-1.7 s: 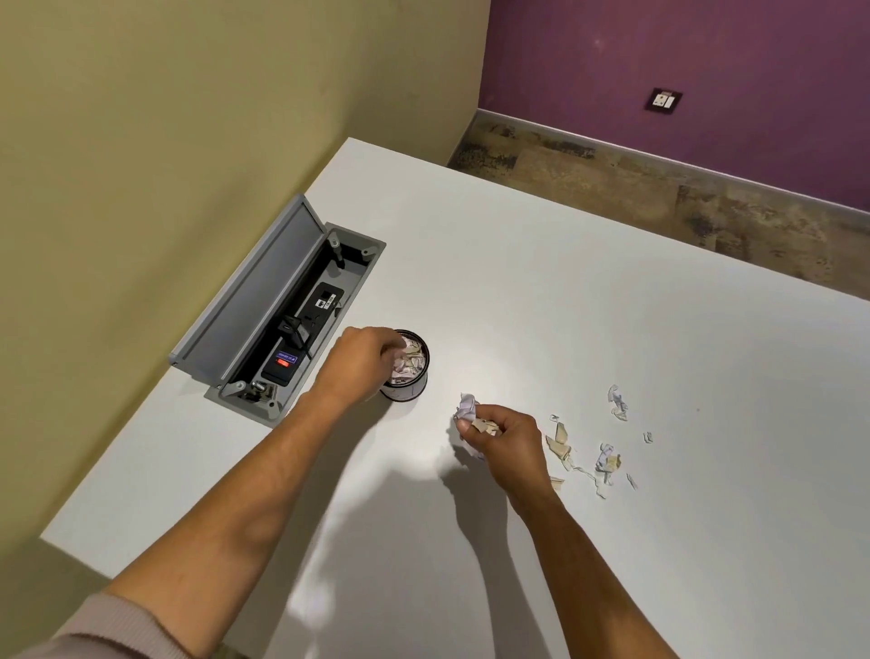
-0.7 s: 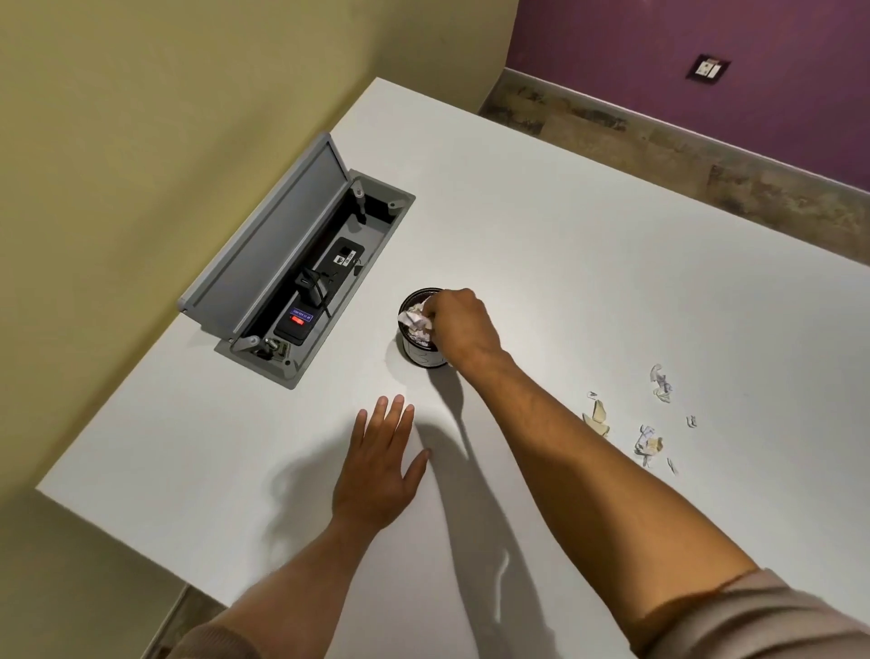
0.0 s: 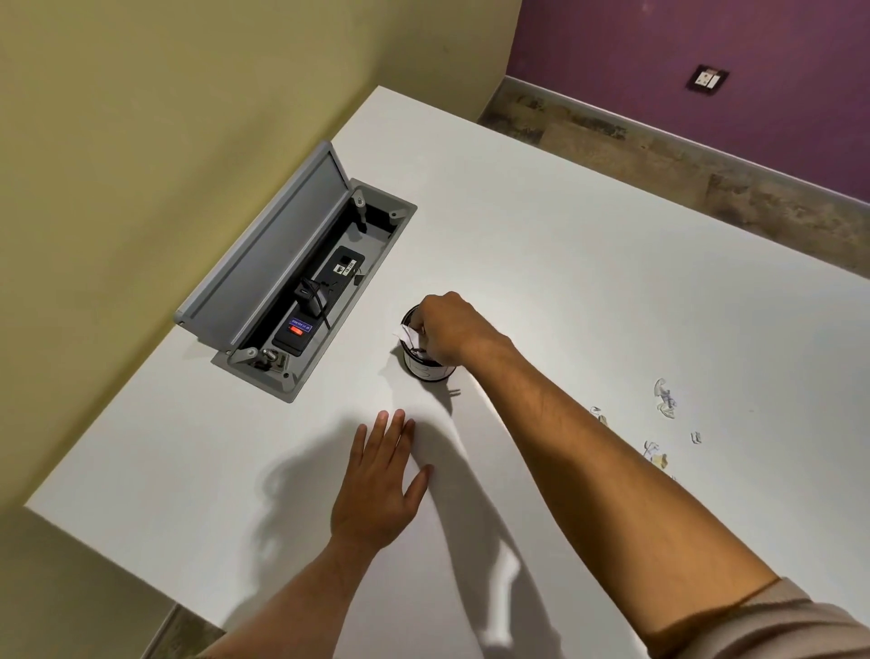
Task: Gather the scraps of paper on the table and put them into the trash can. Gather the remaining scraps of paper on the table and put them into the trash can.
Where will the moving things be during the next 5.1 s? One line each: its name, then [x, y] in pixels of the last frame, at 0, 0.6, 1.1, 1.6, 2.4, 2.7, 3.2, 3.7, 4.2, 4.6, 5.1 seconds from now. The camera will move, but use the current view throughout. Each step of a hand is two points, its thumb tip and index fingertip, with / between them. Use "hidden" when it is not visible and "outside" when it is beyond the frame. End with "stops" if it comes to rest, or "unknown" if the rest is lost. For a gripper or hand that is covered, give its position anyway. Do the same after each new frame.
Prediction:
crumpled bunch of white paper scraps: [411, 334] hidden hidden [430, 333] stops
bunch of white and tan paper scraps: [657, 446] [657, 446] [657, 446] [657, 446] [657, 446] [657, 446] [657, 446] [657, 446] [657, 446] [657, 446] [652, 470]
thin white paper strip: [454, 393] hidden hidden hidden [490, 349] [472, 361] hidden hidden hidden hidden hidden
left hand: [425, 468]/[407, 421] [426, 469]/[408, 420] [427, 469]/[408, 420] [427, 469]/[408, 422] [427, 471]/[409, 422] [428, 470]/[408, 423] [427, 470]/[409, 421] [426, 469]/[408, 421] [422, 470]/[406, 429] [495, 482]/[499, 441] [626, 493]/[615, 435]
right hand: [431, 335]/[428, 340] [430, 341]/[414, 339] [434, 335]/[415, 336] [484, 342]/[490, 340] [465, 337]/[476, 335] [443, 364]/[463, 357] [453, 337]/[446, 339] [425, 347]/[421, 355] [547, 449]/[546, 424] [658, 518]/[704, 504] [640, 499]/[665, 466]

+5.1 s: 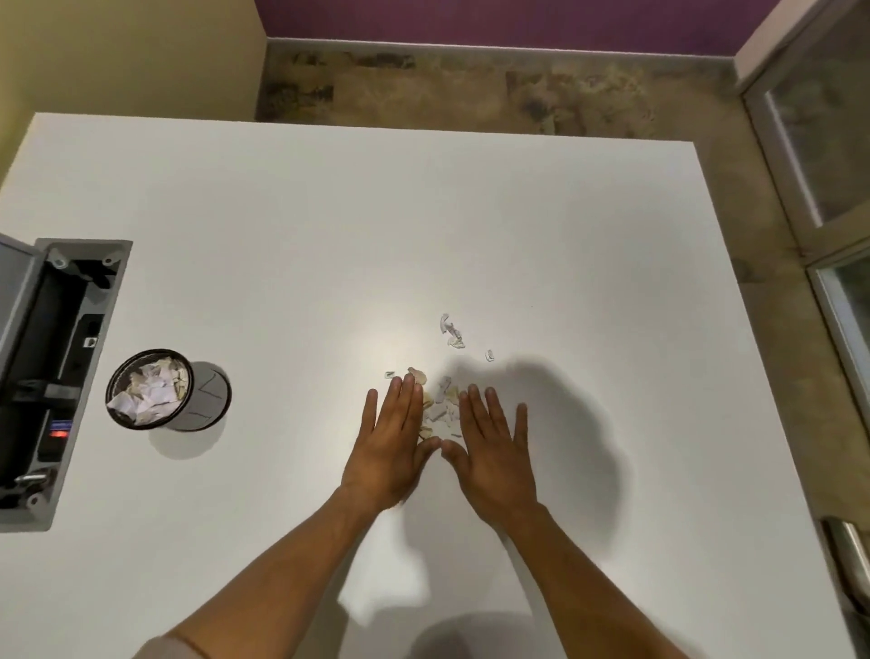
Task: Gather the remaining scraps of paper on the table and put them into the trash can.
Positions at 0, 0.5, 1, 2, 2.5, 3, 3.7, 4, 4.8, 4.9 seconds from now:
bunch of white and tan paper scraps: [442, 412] [445, 395] [447, 413] [425, 436] [439, 441] [478, 480] [524, 490] [507, 485] [475, 518] [472, 513]
left hand: [436, 440]/[414, 389] [465, 352]/[446, 303] [454, 405]/[465, 368] [420, 431]/[428, 429] [425, 440]/[443, 437] [472, 458]/[495, 462] [476, 483]/[478, 425] [425, 482]/[448, 465] [379, 513]/[381, 518] [381, 504]/[381, 519]
right hand: [445, 441]/[467, 396] [507, 332]/[535, 300] [463, 399]/[465, 360] [430, 427]/[432, 424] [436, 445]/[431, 434] [468, 493]/[457, 464] [519, 465]/[499, 461] [523, 443]/[489, 458] [496, 467]/[458, 497] [494, 468]/[453, 485]

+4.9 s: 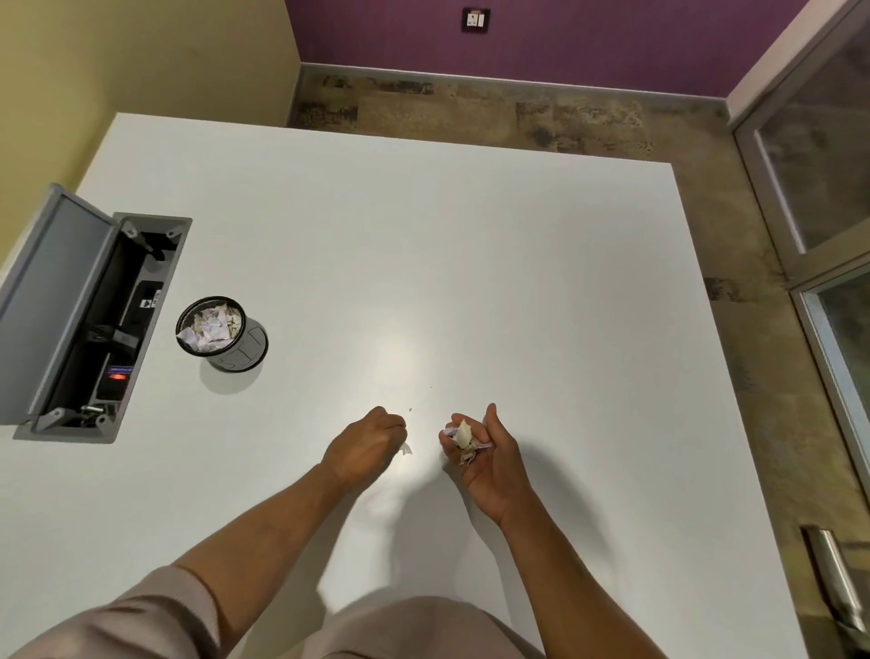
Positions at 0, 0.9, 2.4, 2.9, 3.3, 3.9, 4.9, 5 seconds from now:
bunch of white and tan paper scraps: [465, 439] hidden [482, 440] [476, 440] [433, 447] [379, 429] [282, 346] [269, 331]
left hand: [389, 438]/[389, 450] [436, 496]/[414, 499] [398, 420]/[394, 431] [398, 432]/[410, 433] [420, 429]/[427, 433] [353, 436]/[366, 412] [254, 428]/[251, 412] [256, 430]/[252, 407]
right hand: [485, 405]/[450, 420] [473, 415]/[441, 421] [488, 415]/[469, 420] [478, 414]/[463, 421] [433, 422]/[406, 422] [374, 403]/[356, 408] [273, 327]/[267, 325] [261, 313]/[254, 312]

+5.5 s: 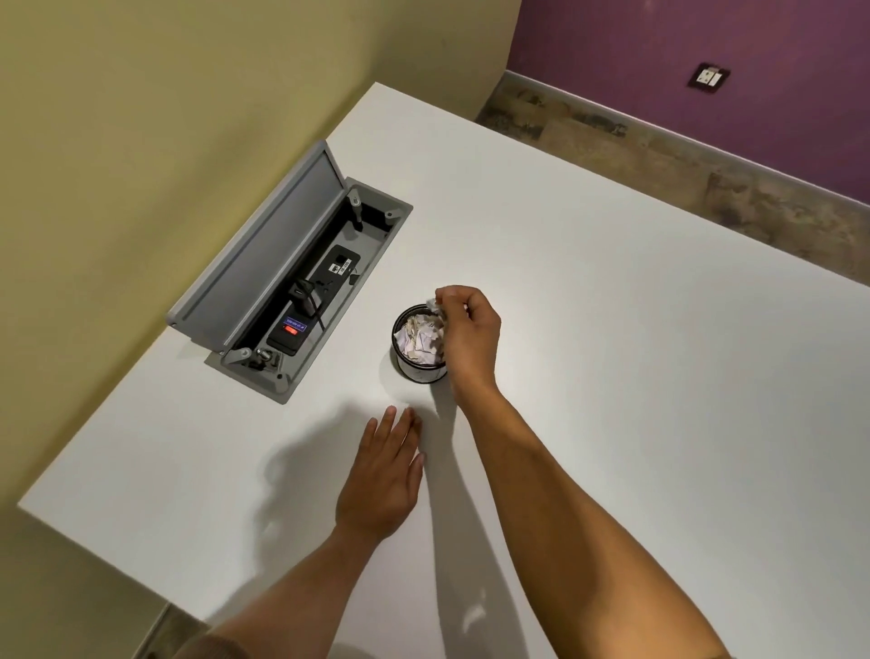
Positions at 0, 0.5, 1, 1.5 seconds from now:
bunch of white and tan paper scraps: [436, 310] [426, 336] [413, 335] [429, 339]
right hand: [446, 296]/[436, 296] [467, 308]/[451, 295] [429, 345]/[426, 353] [497, 364]/[470, 336]

